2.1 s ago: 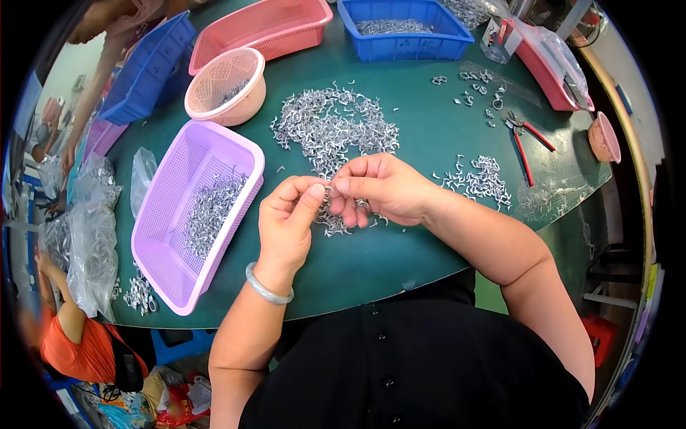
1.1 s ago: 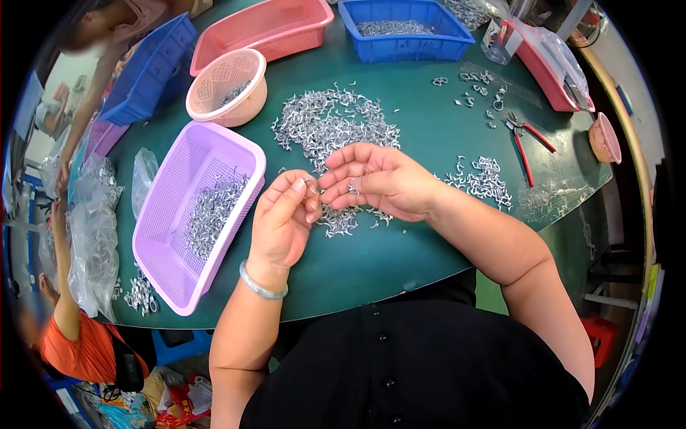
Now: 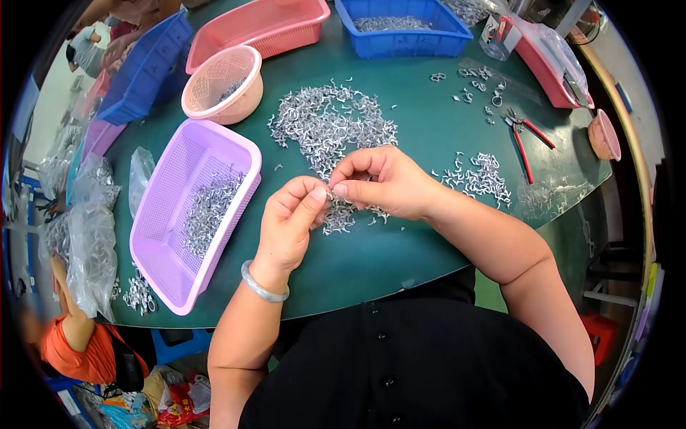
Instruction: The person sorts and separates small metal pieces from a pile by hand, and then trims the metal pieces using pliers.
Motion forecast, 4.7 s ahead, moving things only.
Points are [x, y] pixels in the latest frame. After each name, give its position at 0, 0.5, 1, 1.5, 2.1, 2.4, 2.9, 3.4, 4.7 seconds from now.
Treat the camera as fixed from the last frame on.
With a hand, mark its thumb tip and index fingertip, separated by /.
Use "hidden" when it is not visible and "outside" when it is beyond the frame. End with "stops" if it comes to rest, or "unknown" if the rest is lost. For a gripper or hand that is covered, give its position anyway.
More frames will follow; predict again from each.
small curved metal piece: [328, 190] [328, 192] [330, 192] [329, 192] [325, 189] [324, 187] [328, 189] [329, 188] [299, 210]
left hand: [320, 189]/[326, 195] [320, 189]/[327, 196] [323, 190]/[329, 200] [323, 189]/[329, 199] [318, 187]/[323, 191] [317, 187]/[324, 189] [318, 186]/[325, 187] [318, 190]/[326, 190] [289, 216]/[294, 208]
right hand: [337, 190]/[334, 192] [338, 196]/[335, 191] [340, 194]/[341, 192] [340, 194]/[335, 194] [356, 182]/[333, 159] [352, 182]/[337, 170] [338, 190]/[335, 189] [336, 185]/[337, 189] [311, 210]/[304, 203]

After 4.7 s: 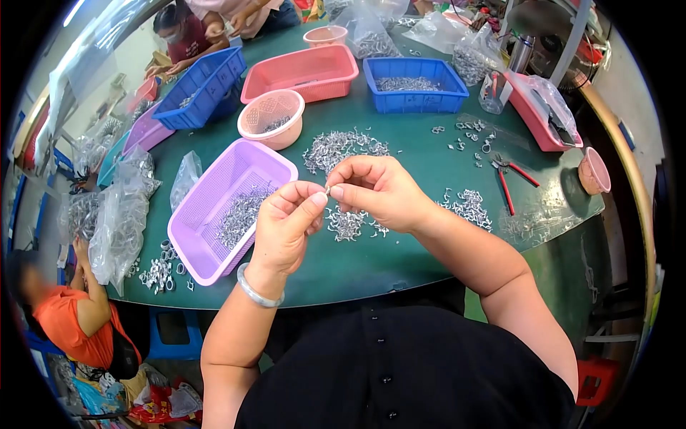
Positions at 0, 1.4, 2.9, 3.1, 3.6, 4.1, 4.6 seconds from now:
small curved metal piece: [327, 193] [333, 196] [352, 203] [350, 204] stops
right hand: [334, 192]/[331, 189] [340, 190]/[331, 190] [356, 176]/[346, 173] [357, 178]/[348, 176] [352, 200]/[351, 201] stops

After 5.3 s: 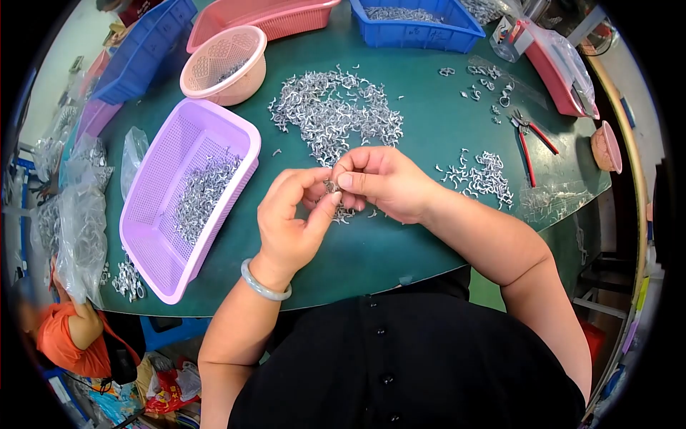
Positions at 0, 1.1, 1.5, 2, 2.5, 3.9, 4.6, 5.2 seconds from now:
small curved metal piece: [332, 187] [330, 186] [319, 180] [307, 172] [299, 168] [307, 167] [288, 160] [333, 176]
left hand: [335, 195]/[327, 176] [324, 189]/[324, 181] [306, 179]/[316, 179] [296, 171]/[306, 179] [289, 172]/[298, 177] [295, 172]/[306, 176] [283, 166]/[295, 166] [319, 175]/[325, 167]
right hand: [341, 178]/[340, 185] [343, 184]/[342, 183] [347, 179]/[337, 174] [349, 170]/[336, 158] [346, 168]/[334, 163] [346, 173]/[331, 165] [343, 176]/[334, 169] [345, 178]/[345, 177]

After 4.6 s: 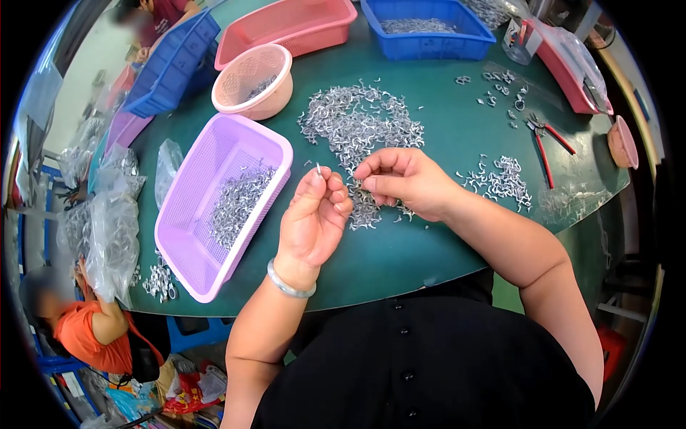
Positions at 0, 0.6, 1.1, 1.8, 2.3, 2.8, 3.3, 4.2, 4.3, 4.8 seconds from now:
small curved metal piece: [318, 169] [359, 183] [358, 193] [347, 189] [352, 216] [353, 241] [355, 236] [356, 240] [364, 250] [338, 235]
left hand: [314, 174]/[325, 174] [346, 182]/[352, 175] [349, 185]/[349, 192] [334, 185]/[336, 193] [342, 217]/[343, 218] [340, 241]/[343, 247] [347, 237]/[343, 249] [353, 248]/[355, 257] [348, 247]/[351, 252] [324, 228]/[338, 218]
right hand: [368, 183]/[361, 177] [370, 184]/[371, 184] [364, 194]/[367, 196] [357, 192]/[354, 191] [356, 220]/[355, 223] [360, 241]/[361, 244] [364, 242]/[368, 243] [369, 249]/[372, 249] [373, 244]/[373, 244] [349, 242]/[338, 236]

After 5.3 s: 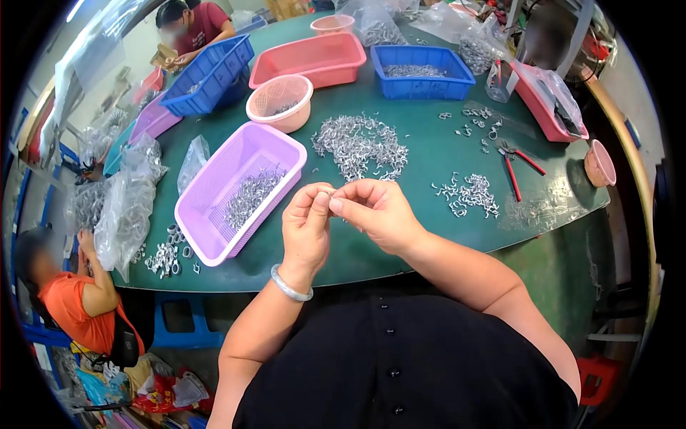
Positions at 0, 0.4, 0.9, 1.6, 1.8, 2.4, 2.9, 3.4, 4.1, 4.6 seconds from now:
small curved metal piece: [329, 201] [341, 216] [341, 205] [336, 200] [341, 206] [349, 206] [347, 194] stops
left hand: [324, 194]/[332, 191] [334, 217]/[331, 222] [332, 204]/[332, 213] [331, 202]/[326, 207] [336, 207]/[333, 211] [341, 205]/[340, 211] [341, 197]/[345, 205] [334, 196]/[339, 204] [340, 198]/[346, 206] [340, 198]/[344, 207]
right hand: [335, 202]/[333, 208] [346, 219]/[347, 220] [347, 209]/[349, 211] [349, 199]/[346, 195] [345, 207]/[347, 206] [354, 201]/[355, 203] [354, 194]/[353, 197] [356, 201]/[358, 194] [359, 205]/[361, 199] [358, 205]/[363, 198]

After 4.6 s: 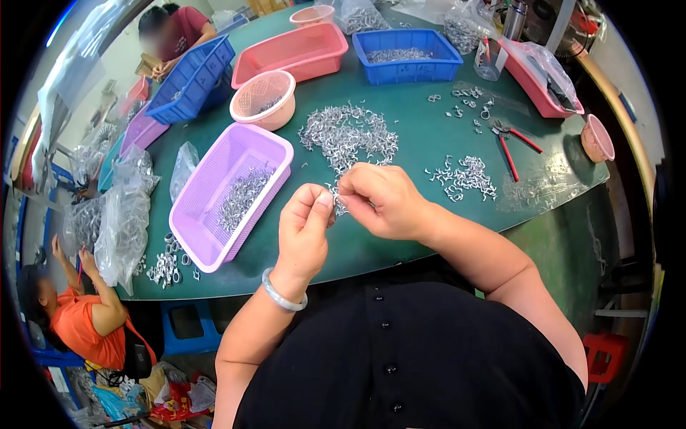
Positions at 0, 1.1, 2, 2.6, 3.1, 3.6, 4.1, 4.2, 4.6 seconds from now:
red-handled pliers: [508, 138] [508, 138] [504, 145] [395, 198] [340, 199] [340, 205] stops
small curved metal piece: [334, 192] [333, 201] [320, 193] [316, 192] [299, 197] [298, 207] stops
left hand: [327, 195]/[332, 203] [328, 204]/[332, 210] [316, 198]/[321, 203] [312, 197]/[316, 198] [295, 205]/[295, 208] [293, 212]/[288, 210] [290, 215]/[289, 214] [291, 214]/[290, 213] [296, 213]/[292, 211]
right hand: [346, 200]/[350, 193] [395, 177]/[384, 176] [504, 152]/[510, 135] [386, 221]/[393, 193] [354, 224]/[359, 196] [352, 223]/[355, 190] [358, 223]/[351, 192] [357, 224]/[351, 194] [349, 228]/[355, 196]

